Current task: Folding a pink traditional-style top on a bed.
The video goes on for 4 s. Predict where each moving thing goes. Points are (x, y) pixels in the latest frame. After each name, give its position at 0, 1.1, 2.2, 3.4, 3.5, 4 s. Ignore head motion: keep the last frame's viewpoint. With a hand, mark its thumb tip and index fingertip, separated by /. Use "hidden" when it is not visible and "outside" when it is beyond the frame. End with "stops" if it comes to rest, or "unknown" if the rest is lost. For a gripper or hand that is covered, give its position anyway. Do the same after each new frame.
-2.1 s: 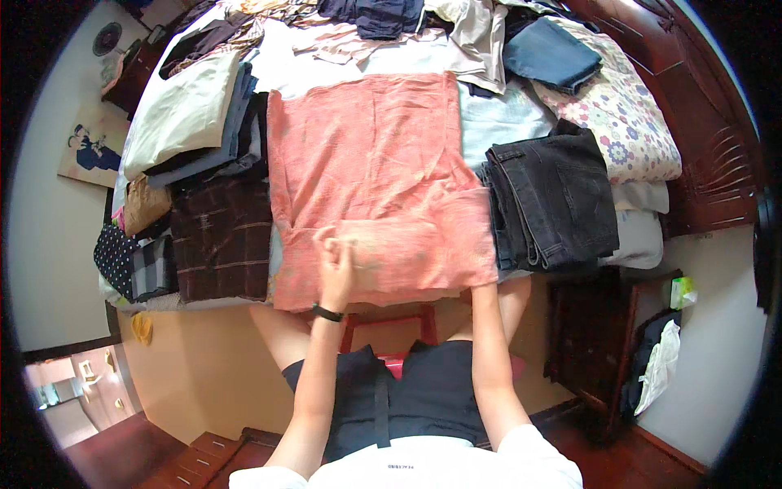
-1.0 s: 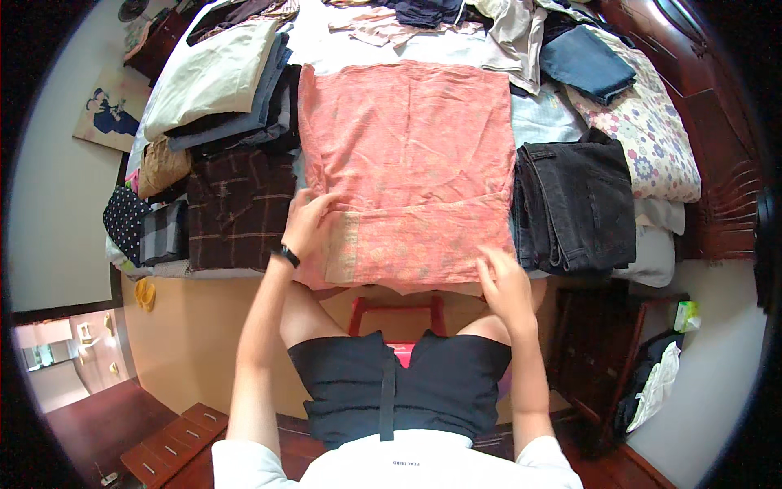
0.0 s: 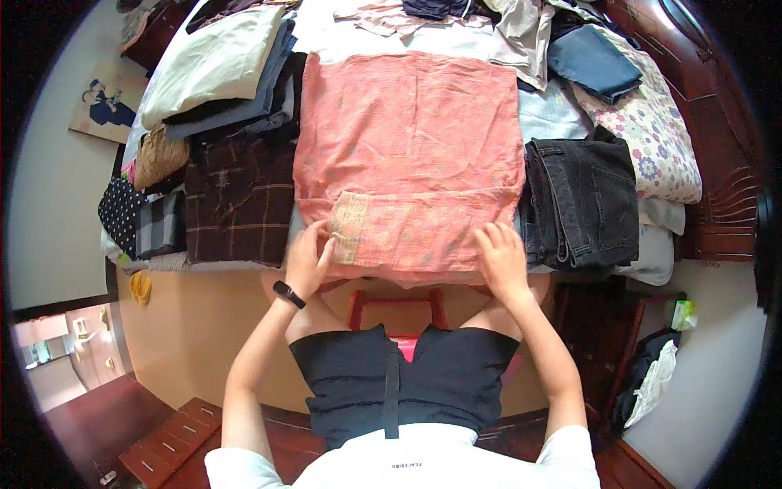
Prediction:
left hand: (332, 244)/(326, 224) (333, 206)/(330, 197) (291, 282)/(285, 247) (337, 225)/(326, 231) (337, 226)/(327, 230) (321, 217)/(315, 218)
right hand: (485, 254)/(479, 230) (446, 188)/(445, 188) (460, 187)/(463, 179) (481, 199)/(490, 194) (483, 199)/(491, 194) (485, 190)/(493, 184)

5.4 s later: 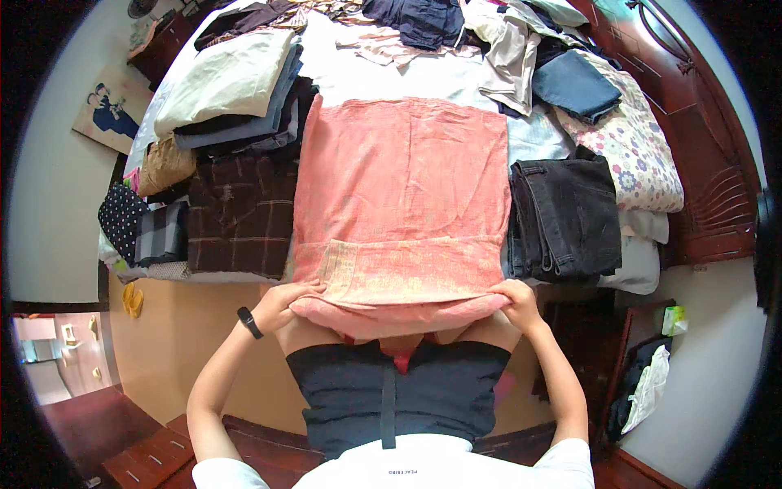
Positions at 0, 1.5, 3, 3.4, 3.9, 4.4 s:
pink traditional-style top: (403, 214) (402, 180) (401, 176) (400, 175) (401, 170) (399, 185)
left hand: (311, 305)/(319, 295) (291, 191)/(301, 195) (395, 221)/(406, 220) (366, 221)/(372, 212) (337, 203)/(351, 199) (371, 164)/(388, 124)
right hand: (496, 299)/(490, 290) (514, 197)/(506, 191) (406, 153)/(400, 105) (406, 152)/(400, 131) (423, 140)/(414, 133) (419, 176)/(404, 163)

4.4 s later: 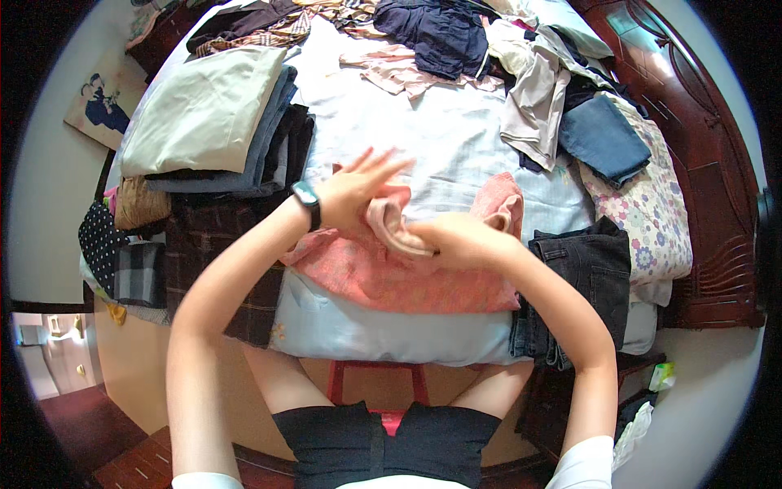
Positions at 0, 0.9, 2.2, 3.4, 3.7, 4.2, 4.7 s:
pink traditional-style top: (403, 263) (418, 193) (391, 291) (379, 301) (380, 302) (422, 296) (423, 300)
left hand: (371, 230)/(395, 184) (348, 123)/(363, 107) (319, 234)/(319, 217) (280, 317)/(291, 287) (291, 317)/(295, 282) (420, 425)/(432, 390) (367, 374)/(365, 352)
right hand: (427, 255)/(411, 236) (520, 179)/(515, 161) (476, 254)/(476, 207) (272, 429)/(250, 399) (346, 378)/(347, 347) (413, 322)/(420, 302) (414, 304)/(432, 274)

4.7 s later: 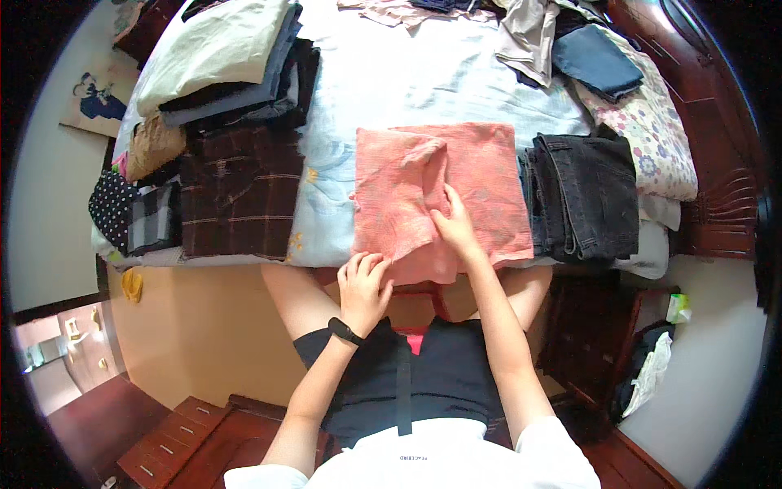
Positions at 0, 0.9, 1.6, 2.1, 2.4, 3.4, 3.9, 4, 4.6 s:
pink traditional-style top: (437, 199) (439, 203) (437, 202) (432, 200) (422, 194) (411, 200) (401, 205) stops
left hand: (387, 281)/(384, 253) (405, 144)/(390, 133) (419, 151)/(420, 144) (479, 194)/(475, 185) (449, 173)/(443, 156) (405, 222)/(396, 202) (361, 174)/(346, 164) (367, 155)/(354, 140) (355, 159)/(338, 149)
right hand: (429, 207)/(443, 178) (512, 246)/(527, 247) (486, 229)/(503, 219) (488, 210)/(492, 206) (451, 234)/(449, 212) (447, 186)/(458, 158) (421, 169)/(451, 137) (424, 168)/(447, 132) (427, 150)/(433, 137)

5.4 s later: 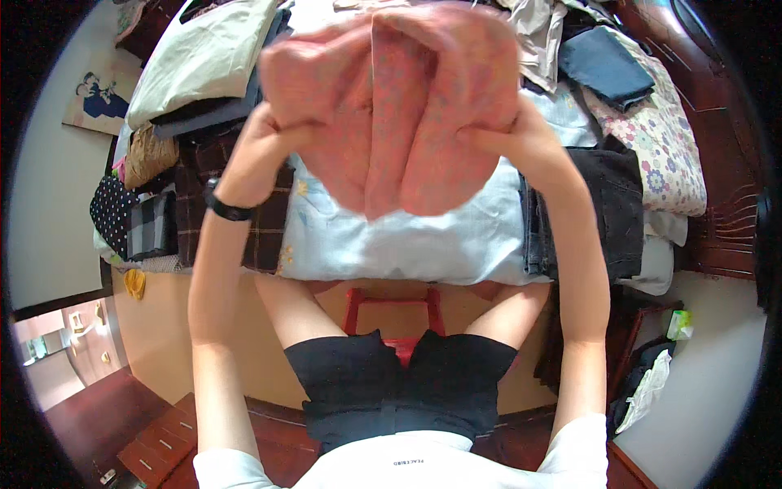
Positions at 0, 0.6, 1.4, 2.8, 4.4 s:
pink traditional-style top: (393, 104) (404, 198) (398, 206) (399, 208) (205, 201)
left hand: (316, 141)/(333, 120) (344, 237)/(339, 212) (346, 247)/(327, 205) (337, 253)/(343, 241) (202, 250)/(209, 238)
right hand: (466, 141)/(460, 113) (476, 227)/(486, 205) (445, 252)/(444, 235) (453, 267)/(444, 258) (214, 148)/(206, 115)

